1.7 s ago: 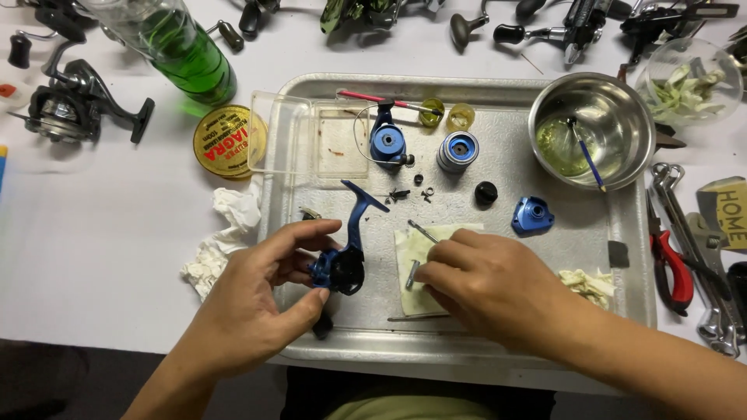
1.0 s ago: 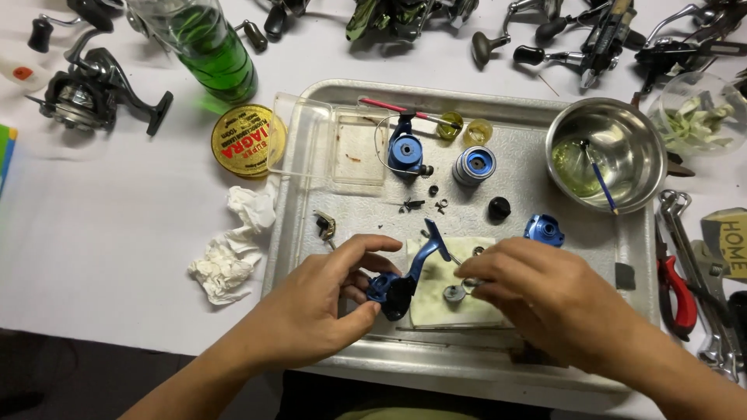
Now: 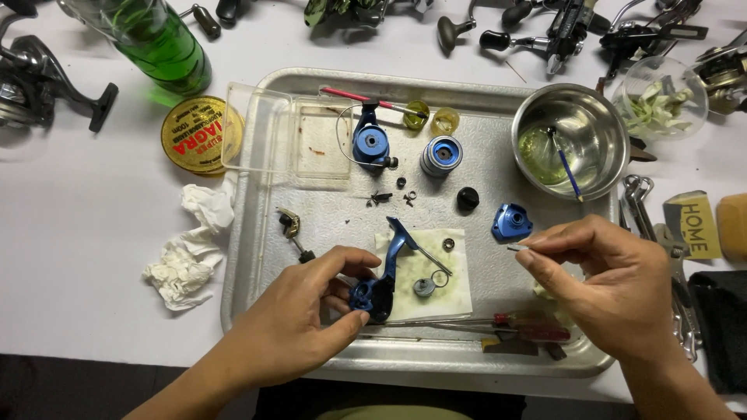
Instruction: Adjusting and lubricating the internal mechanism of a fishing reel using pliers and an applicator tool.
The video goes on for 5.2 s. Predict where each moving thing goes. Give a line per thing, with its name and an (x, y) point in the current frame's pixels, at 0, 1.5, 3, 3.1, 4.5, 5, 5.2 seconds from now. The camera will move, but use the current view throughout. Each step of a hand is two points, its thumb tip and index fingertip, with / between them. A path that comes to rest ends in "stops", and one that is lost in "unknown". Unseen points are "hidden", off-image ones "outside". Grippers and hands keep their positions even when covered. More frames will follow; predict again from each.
small metal pinion gear: (516, 247) (444, 258) (433, 261) stops
pink-handled applicator brush: (371, 100) (371, 100) (544, 31) (543, 36) (428, 97) (429, 90) (432, 87)
left hand: (364, 315)/(378, 267) (431, 256)/(424, 251) (427, 260)/(409, 254) (428, 261)/(410, 256) (424, 248)/(404, 251) (422, 247)/(402, 252) (425, 257)/(404, 249)
right hand: (522, 260)/(535, 248) (444, 134)/(440, 120) (523, 46)/(542, 26) (523, 47)/(538, 33) (421, 106)/(420, 102) (421, 99)/(420, 95) (424, 100)/(424, 89)

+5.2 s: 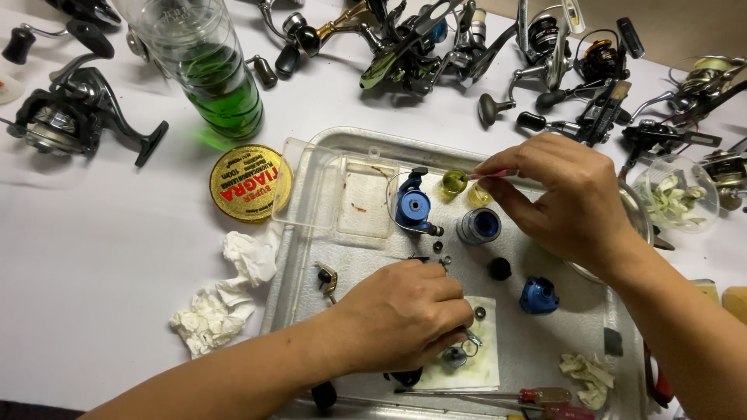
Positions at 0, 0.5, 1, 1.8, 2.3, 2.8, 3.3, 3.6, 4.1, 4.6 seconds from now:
small metal pinion gear: (472, 337) (476, 330) (480, 321) (476, 318) (476, 294) (482, 300) (490, 313) (495, 324) (498, 329) (488, 320)
pink-handled applicator brush: (493, 174) (498, 167) (498, 168) (499, 163) (565, 144) (657, 280) (639, 303) (623, 328) (604, 329) (634, 257)
left hand: (467, 332)/(445, 321) (479, 323)/(446, 318) (477, 320)/(453, 312) (475, 313)/(448, 309) (473, 294)/(456, 294) (471, 299)/(470, 288) (483, 310)/(476, 304) (488, 319)/(478, 312) (491, 325)/(484, 316) (483, 321)/(478, 311)
right hand: (478, 180)/(482, 172) (479, 179)/(493, 164) (473, 175)/(487, 168) (478, 173)/(487, 160) (566, 136)/(563, 138) (668, 277)/(665, 269) (648, 296)/(646, 290) (624, 324)/(628, 317) (597, 324)/(606, 319) (623, 257)/(641, 248)

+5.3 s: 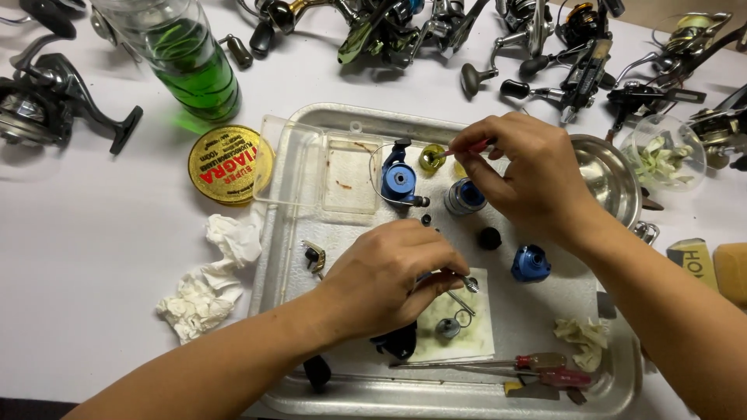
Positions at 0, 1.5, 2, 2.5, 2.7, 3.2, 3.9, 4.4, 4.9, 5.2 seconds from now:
small metal pinion gear: (466, 281) (477, 275) (486, 288) (486, 296) (486, 298) (487, 302) (488, 301) (487, 298) stops
pink-handled applicator brush: (463, 149) (638, 240) (589, 266) (573, 263) (564, 265) (555, 261) (557, 262) (559, 262) (563, 268) (564, 275)
left hand: (461, 281)/(459, 275) (467, 282)/(470, 273) (473, 294)/(471, 286) (475, 299)/(475, 289) (473, 298)/(475, 289) (467, 299)/(475, 293) (470, 299)/(475, 293) (477, 302)/(476, 291) (476, 299)/(468, 293) (475, 300)/(464, 294)
right hand: (462, 155)/(456, 149) (644, 240)/(654, 234) (596, 266)/(603, 258) (580, 259)/(583, 254) (569, 261)/(571, 253) (567, 253)/(566, 248) (572, 254)/(571, 249) (571, 256)/(572, 249) (568, 263)/(571, 258) (570, 272)/(575, 267)

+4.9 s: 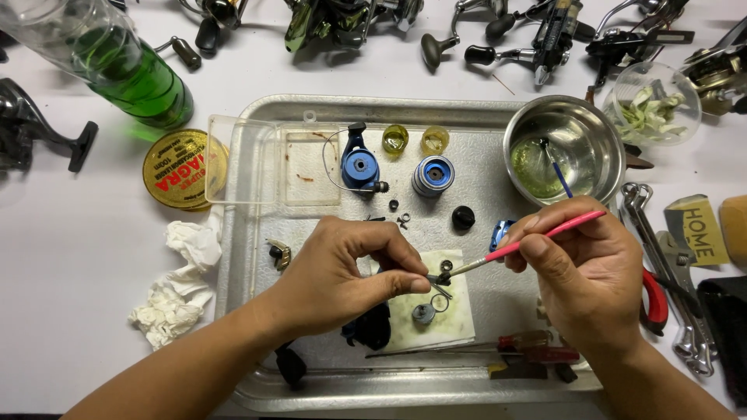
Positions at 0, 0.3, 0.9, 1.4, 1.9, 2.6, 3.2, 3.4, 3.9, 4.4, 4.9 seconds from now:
pink-handled applicator brush: (523, 244) (523, 252) (533, 256) (536, 263) (540, 269) (547, 248) (539, 260) (533, 261) (540, 263) (537, 269) (536, 273)
right hand: (527, 239)/(532, 233) (528, 249)/(535, 242) (538, 257)/(550, 248) (541, 267)/(557, 254) (544, 273)/(562, 262) (560, 255)/(572, 237) (551, 267)/(560, 253) (544, 269)/(551, 255) (554, 273)/(559, 256) (548, 279)/(553, 264) (544, 282)/(549, 267)

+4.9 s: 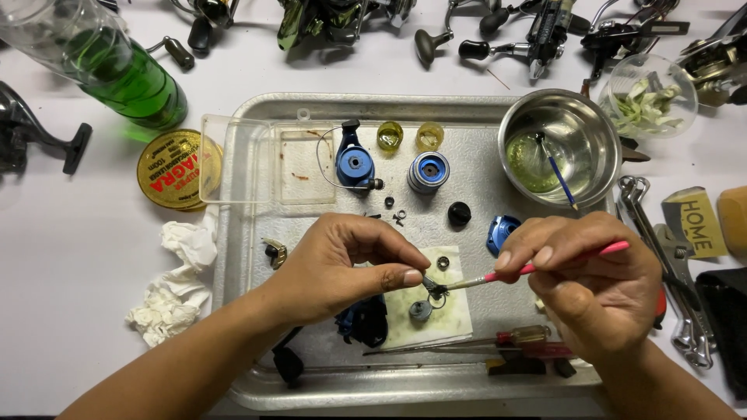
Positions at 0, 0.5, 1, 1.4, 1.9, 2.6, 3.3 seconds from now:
small metal pinion gear: (432, 287) (432, 287) (428, 288) (425, 289) (423, 288) (416, 291) (406, 307)
pink-handled applicator brush: (531, 268) (528, 265) (531, 277) (525, 279) (531, 278) (633, 201) (347, 89)
right hand: (539, 277)/(545, 262) (541, 279)/(537, 264) (558, 309)/(541, 279) (534, 297)/(530, 283) (537, 288)/(536, 282) (648, 209)/(677, 143) (335, 98)/(332, 78)

